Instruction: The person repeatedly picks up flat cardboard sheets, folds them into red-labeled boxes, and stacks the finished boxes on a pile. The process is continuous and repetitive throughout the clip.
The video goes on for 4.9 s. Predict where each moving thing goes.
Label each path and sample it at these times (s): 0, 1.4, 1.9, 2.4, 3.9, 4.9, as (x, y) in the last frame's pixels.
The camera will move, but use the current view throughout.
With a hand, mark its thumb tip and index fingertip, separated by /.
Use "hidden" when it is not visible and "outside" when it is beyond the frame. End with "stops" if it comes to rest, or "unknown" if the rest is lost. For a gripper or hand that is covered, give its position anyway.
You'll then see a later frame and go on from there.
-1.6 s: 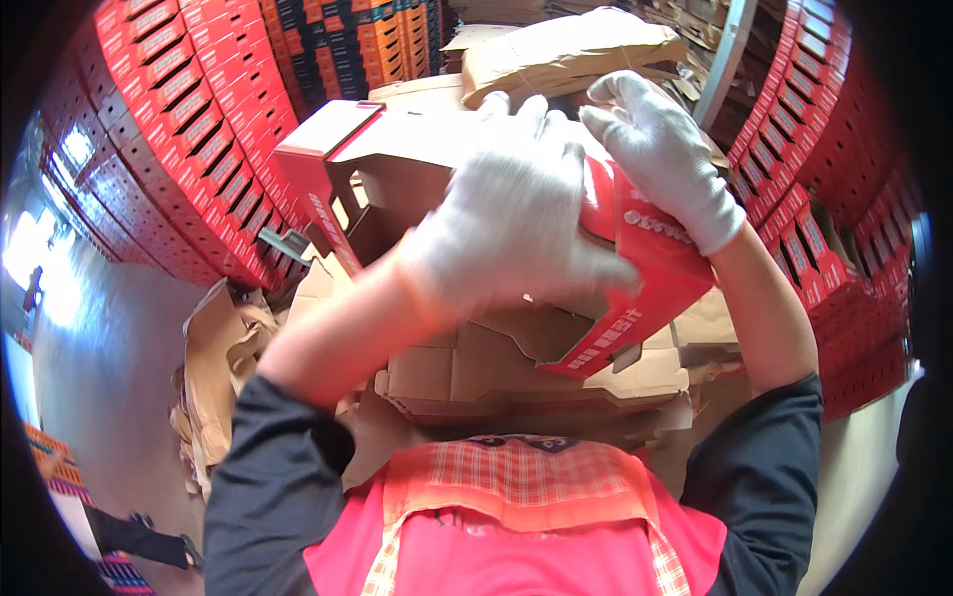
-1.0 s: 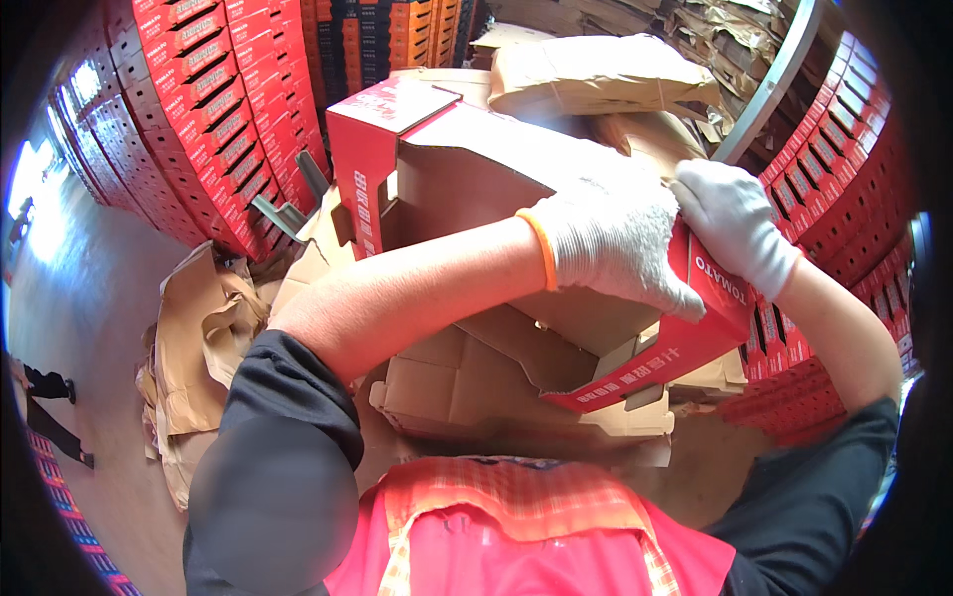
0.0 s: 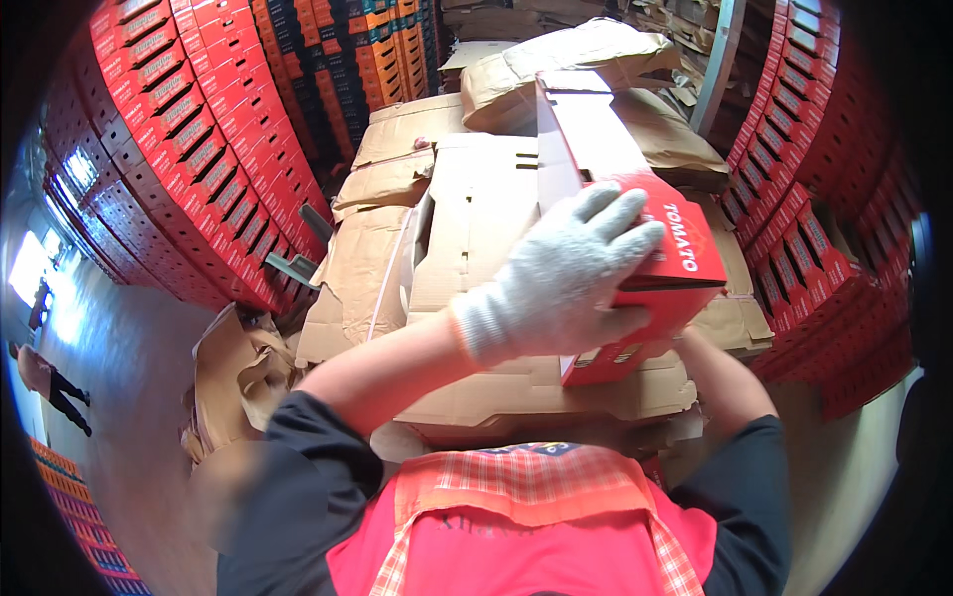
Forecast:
red cardboard tomato box: (618, 238) (565, 217) (506, 246) (656, 304) (615, 502) hidden
red cardboard tomato box: (499, 261) (499, 261) (499, 261) (499, 261) hidden (533, 256)
left hand: (637, 324)/(656, 236) (578, 313)/(512, 206) (441, 349)/(410, 297) (475, 429)/(464, 385) (552, 564)/(556, 562) (406, 283)/(414, 279)
right hand: (624, 257)/(617, 257) (389, 217)/(377, 189) (531, 360)/(504, 290) (633, 439)/(661, 383) (581, 539)/(594, 524) (624, 317)/(657, 306)

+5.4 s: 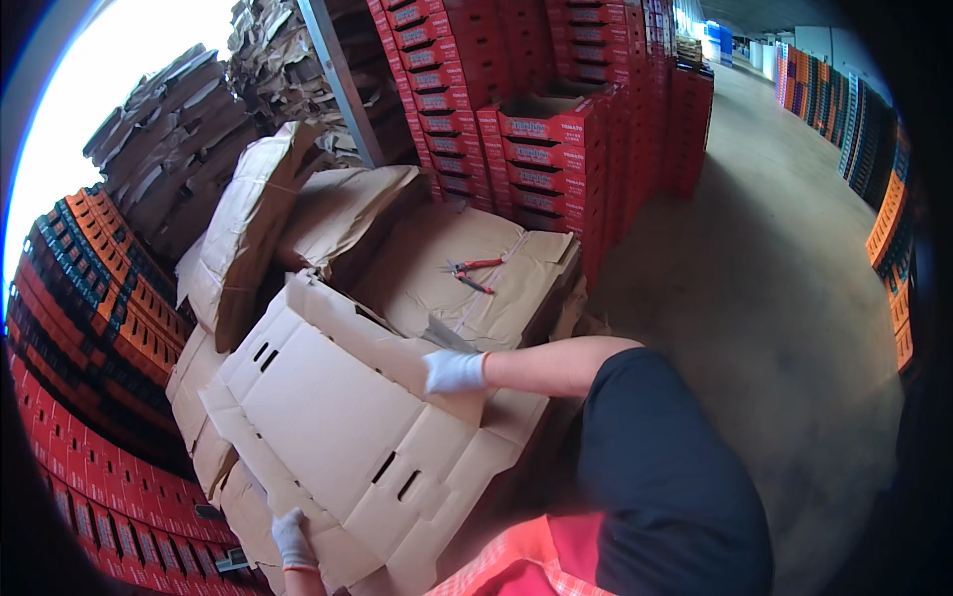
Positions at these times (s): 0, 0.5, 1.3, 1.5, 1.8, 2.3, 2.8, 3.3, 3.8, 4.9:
red cardboard tomato box: (340, 417) (329, 427) (313, 448) (360, 490) (338, 459) (321, 428) (299, 470) (299, 466) (289, 481) (316, 439)
left hand: (300, 499)/(290, 489) (317, 554)/(303, 532) (262, 522)/(264, 533) outside (331, 588)/(319, 563) (275, 537)/(258, 501) (442, 533)/(440, 516) (334, 471)/(255, 427) (342, 460)/(285, 411) (371, 551)/(280, 493)
right hand: (413, 404)/(403, 390) (450, 347)/(417, 350) (358, 373)/(346, 368) (501, 547)/(503, 519) (425, 482)/(416, 469) (365, 379)/(355, 363) (247, 499)/(214, 469) (244, 384)/(223, 348) (271, 357)/(294, 338) (416, 402)/(419, 401)

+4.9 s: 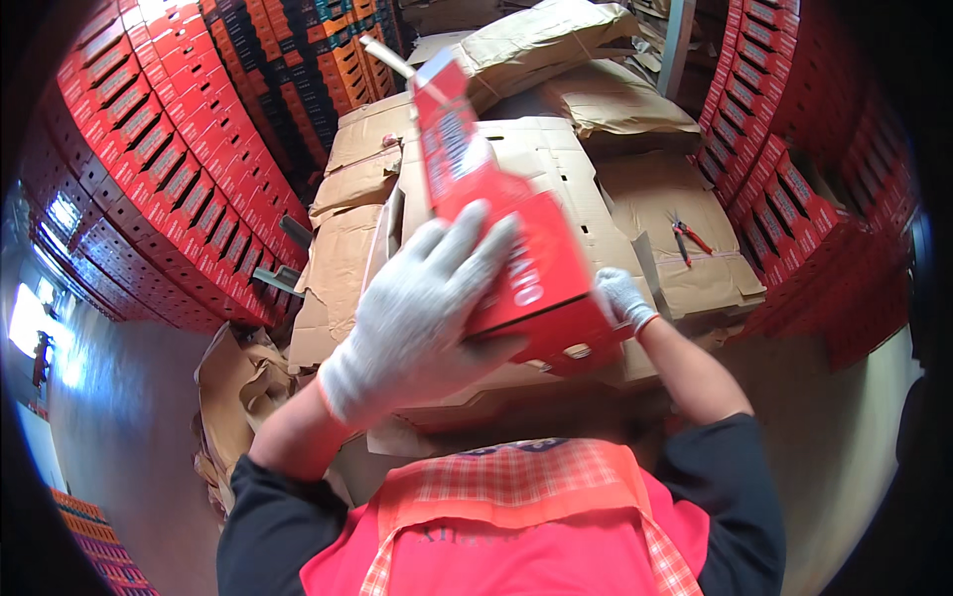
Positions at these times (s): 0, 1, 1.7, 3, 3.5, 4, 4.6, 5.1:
red cardboard tomato box: (506, 231) (549, 173) (496, 243) (557, 258) (574, 223) (499, 242) (476, 224) (478, 244)
left hand: (504, 347)/(507, 227) (662, 350)/(625, 238) (391, 341)/(394, 293) (410, 291)/(419, 240) (436, 300)/(460, 288) (531, 374)/(521, 243) (585, 267)/(548, 165) (475, 123)/(484, 80)
right hand: (582, 281)/(582, 284) (512, 226)/(495, 200) (608, 228)/(604, 226) (598, 330)/(590, 269) (630, 199)/(625, 199) (541, 103)/(562, 91) (598, 145)/(623, 152) (516, 207)/(509, 152)

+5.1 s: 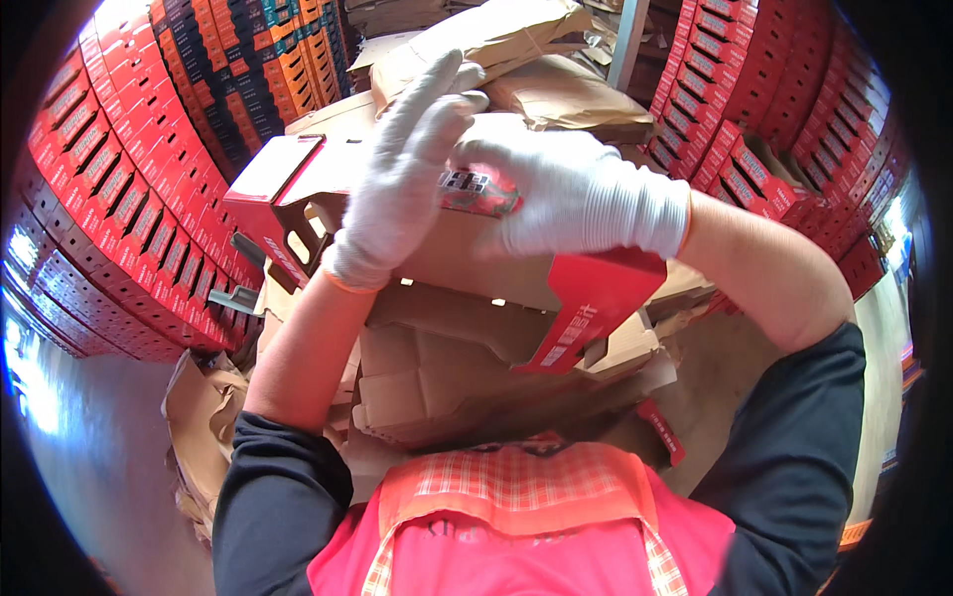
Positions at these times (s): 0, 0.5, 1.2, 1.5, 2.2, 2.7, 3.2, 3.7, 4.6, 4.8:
red cardboard tomato box: (454, 253) (484, 227) (560, 174) (549, 164) (422, 256) (740, 393) (647, 463) (640, 458) (670, 434) (670, 434)
red cardboard tomato box: (454, 350) (454, 350) (454, 350) (454, 350) (454, 350) (454, 350) (454, 350) (471, 282) (484, 227) (480, 225)
left hand: (457, 126)/(460, 79) (444, 380)/(437, 241) (670, 310)/(562, 175) (669, 319)/(609, 202) (366, 367)/(339, 323) (511, 503)/(519, 492) (568, 521)/(578, 514) (565, 533)/(580, 528) (348, 299)/(352, 296) (355, 277)/(354, 271)
right hand: (493, 212)/(481, 154) (565, 266)/(558, 272) (624, 212)/(629, 196) (561, 204)/(539, 184) (477, 357)/(459, 295) (681, 456)/(721, 424) (604, 520)/(623, 498) (597, 506)/(603, 490) (534, 259)/(563, 239) (561, 244)/(595, 239)

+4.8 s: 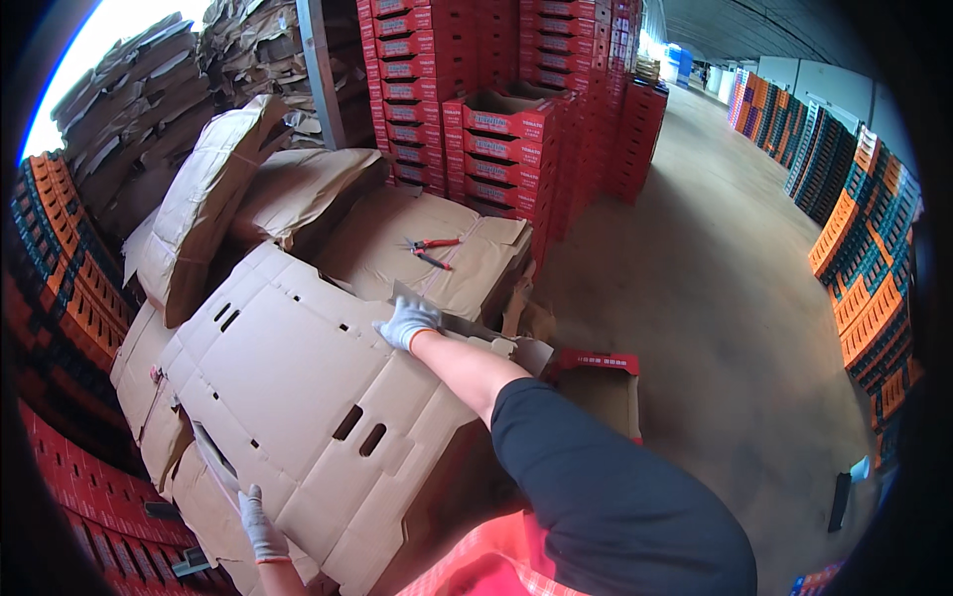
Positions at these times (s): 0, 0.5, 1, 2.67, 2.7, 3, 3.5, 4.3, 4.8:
red cardboard tomato box: (290, 380) (293, 382) (305, 404) (274, 362) (273, 363) (263, 444) (268, 432) (264, 413) (288, 330)
left hand: (248, 486)/(245, 479) (229, 496)/(233, 486) (268, 487)/(231, 473) (354, 491)/(360, 471) (370, 479)/(379, 457) (423, 485)/(362, 455) (330, 368)/(254, 345) (333, 571)/(225, 493) (371, 415)/(286, 354)
right hand: (372, 329)/(396, 300) (395, 318)/(396, 324) (378, 329)/(353, 314) (313, 304)/(245, 272) (302, 320)/(221, 289) (207, 347)/(205, 313) (268, 253)/(285, 256) (251, 319)/(214, 275) (357, 314)/(347, 313)

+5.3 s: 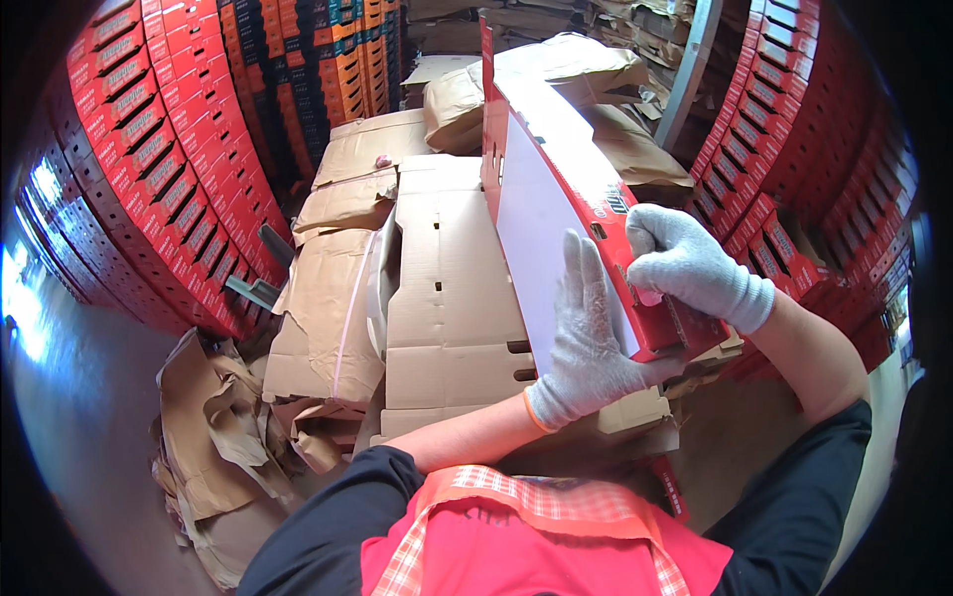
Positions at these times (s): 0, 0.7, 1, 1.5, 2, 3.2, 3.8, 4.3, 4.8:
red cardboard tomato box: (573, 223) (497, 250) (491, 312) (533, 302) (527, 369) (511, 311) (499, 308) (495, 329) (522, 295)
left hand: (672, 365)/(587, 239) (585, 428)/(553, 336) (364, 356)/(377, 317) (460, 307)/(455, 292) (384, 509)/(430, 463) (576, 435)/(577, 352) (643, 345)/(595, 252) (569, 215)/(569, 148) (465, 467)/(481, 319)
right hand: (617, 269)/(632, 257) (484, 228)/(493, 211) (603, 275)/(599, 270) (588, 347)/(597, 313) (638, 496)/(602, 466) (591, 213)/(598, 179) (648, 230)/(665, 238) (566, 301)/(549, 233) (581, 353)/(578, 346)

